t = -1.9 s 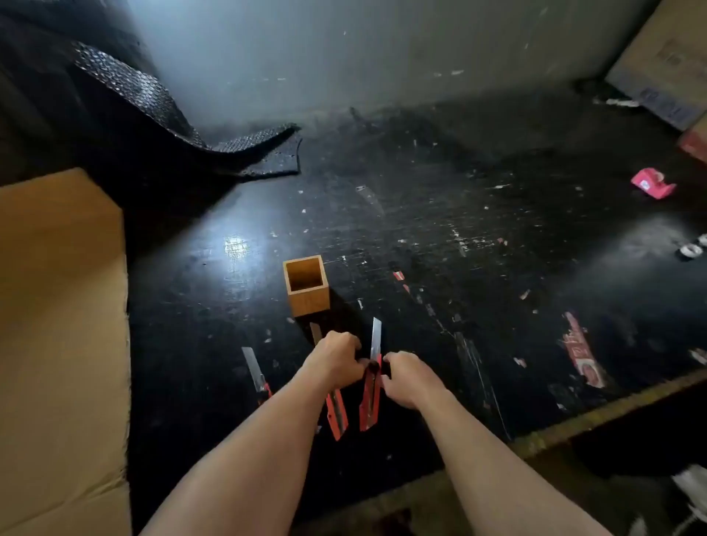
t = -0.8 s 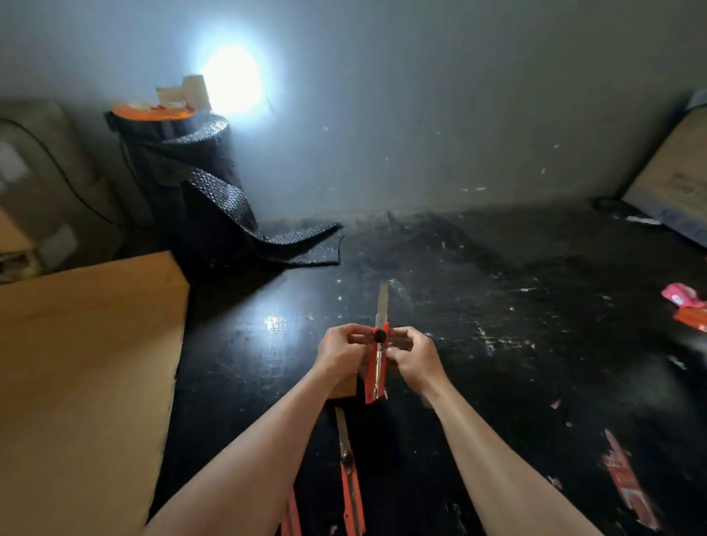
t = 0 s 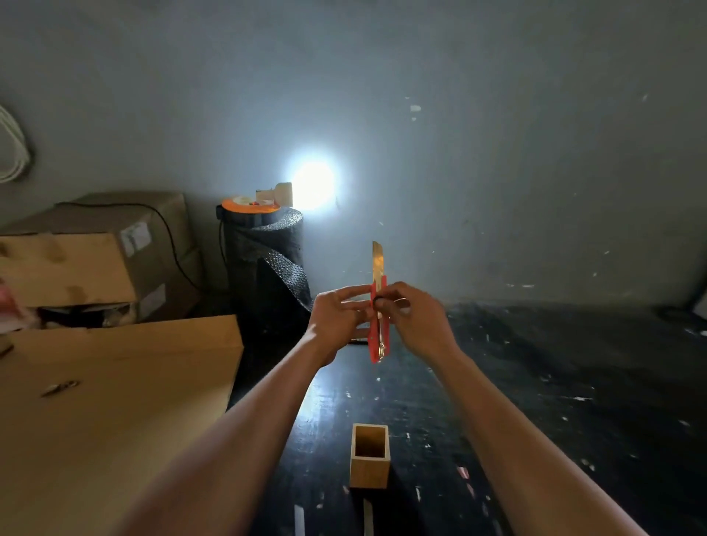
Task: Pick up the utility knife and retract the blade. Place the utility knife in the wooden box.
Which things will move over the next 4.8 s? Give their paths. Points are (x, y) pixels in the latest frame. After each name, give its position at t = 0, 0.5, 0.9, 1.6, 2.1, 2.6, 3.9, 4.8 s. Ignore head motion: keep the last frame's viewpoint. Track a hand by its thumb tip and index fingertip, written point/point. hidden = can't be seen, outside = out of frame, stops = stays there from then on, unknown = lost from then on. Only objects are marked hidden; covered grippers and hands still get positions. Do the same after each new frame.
red utility knife: (379, 314) (369, 298) (374, 296) (379, 292) (378, 293) (382, 314) (375, 428) (375, 429)
left hand: (370, 320)/(377, 295) (362, 298)/(366, 275) (366, 295)/(370, 272) (373, 292)/(375, 268) (373, 293)/(374, 270) (374, 317)/(377, 290) (377, 455)/(351, 416) (361, 469)/(344, 438)
right hand: (379, 299)/(377, 294) (373, 320)/(370, 315) (370, 322)/(374, 313) (374, 323)/(379, 308) (378, 325)/(377, 313) (386, 303)/(395, 280) (379, 421)/(376, 418) (388, 443)/(388, 438)

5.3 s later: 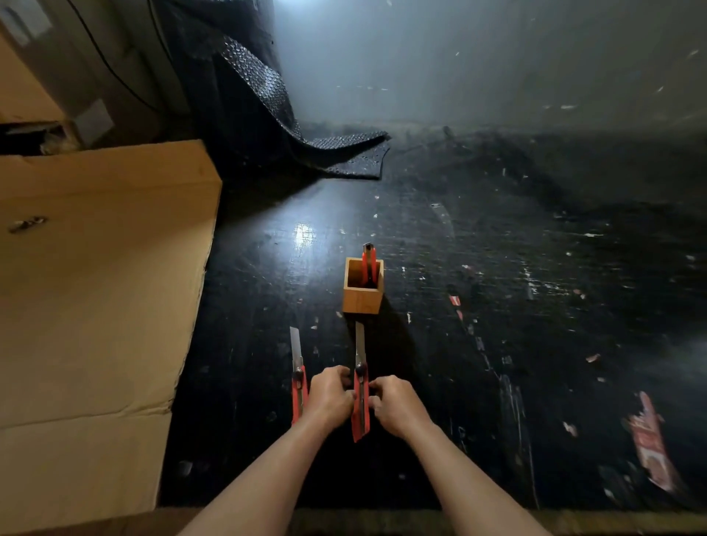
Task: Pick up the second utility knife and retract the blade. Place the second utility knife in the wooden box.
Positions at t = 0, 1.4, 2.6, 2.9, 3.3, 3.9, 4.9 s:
red utility knife: (360, 392) (405, 164) (389, 127) (391, 124) (390, 117) (386, 118) (382, 179)
left hand: (358, 392)/(355, 374) (375, 179)/(389, 148) (367, 148)/(378, 103) (368, 146)/(380, 98) (369, 140)/(379, 91) (367, 139)/(377, 89) (369, 190)/(377, 156)
right hand: (368, 395)/(365, 385) (408, 135)/(404, 110) (381, 177)/(386, 161) (385, 163)/(393, 152) (379, 162)/(393, 142) (381, 158)/(387, 135) (385, 165)/(386, 143)

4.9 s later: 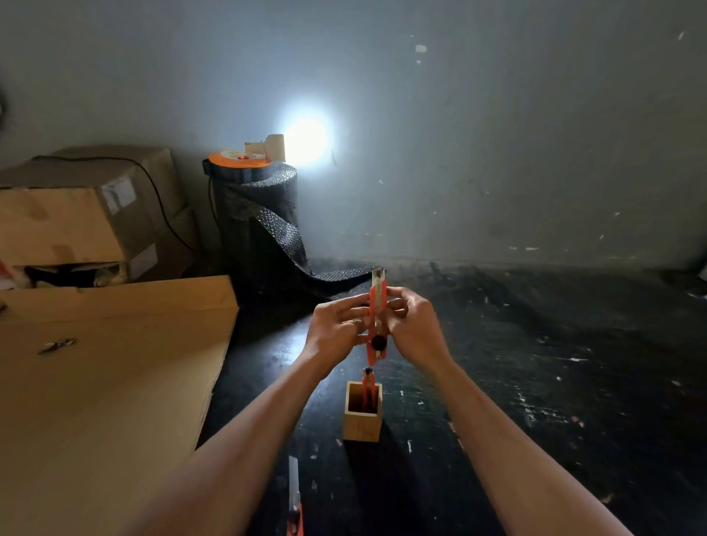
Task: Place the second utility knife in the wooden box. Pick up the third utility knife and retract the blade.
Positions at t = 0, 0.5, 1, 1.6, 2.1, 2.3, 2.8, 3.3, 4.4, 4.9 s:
red utility knife: (378, 316) (372, 376) (356, 395) stops
red utility knife: (295, 512) (295, 512) (295, 512) (295, 512) (295, 512) outside (291, 507) (336, 374) (372, 299) (371, 280)
left hand: (367, 326)/(373, 300) (360, 410)/(348, 377) (355, 417)/(352, 388) (341, 425)/(333, 404) (293, 534)/(292, 517) outside (298, 520)/(306, 493) (330, 390)/(340, 363) (365, 310)/(371, 287) (364, 298)/(371, 273)
right hand: (379, 308)/(380, 291) (371, 362)/(374, 359) (361, 381)/(360, 382) (357, 399)/(355, 394) outside/(311, 519) outside (301, 524)/(306, 508) (352, 394)/(353, 377) (374, 310)/(374, 301) (369, 314)/(368, 299)

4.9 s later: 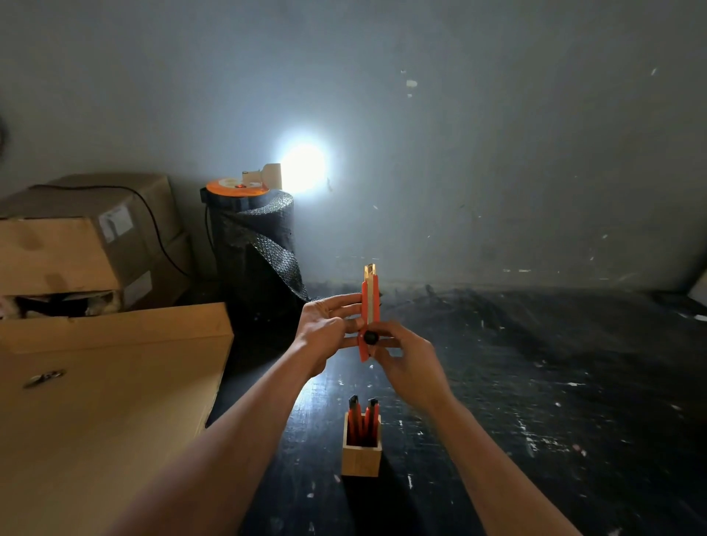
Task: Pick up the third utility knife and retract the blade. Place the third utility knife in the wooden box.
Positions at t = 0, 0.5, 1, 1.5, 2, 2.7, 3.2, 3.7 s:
red utility knife: (370, 313) (376, 307) (379, 307) (378, 310) (378, 311) (379, 340) (377, 396) (368, 419)
left hand: (363, 328)/(370, 303) (367, 322)/(375, 297) (369, 324)/(376, 299) (369, 327)/(376, 301) (370, 325)/(375, 301) (376, 354)/(375, 332) (368, 441)/(341, 406) (362, 452)/(350, 418)
right hand: (368, 345)/(367, 329) (372, 336)/(377, 324) (375, 337)/(375, 323) (375, 336)/(382, 321) (378, 340)/(377, 327) (383, 336)/(381, 322) (380, 397)/(380, 391) (375, 421)/(371, 419)

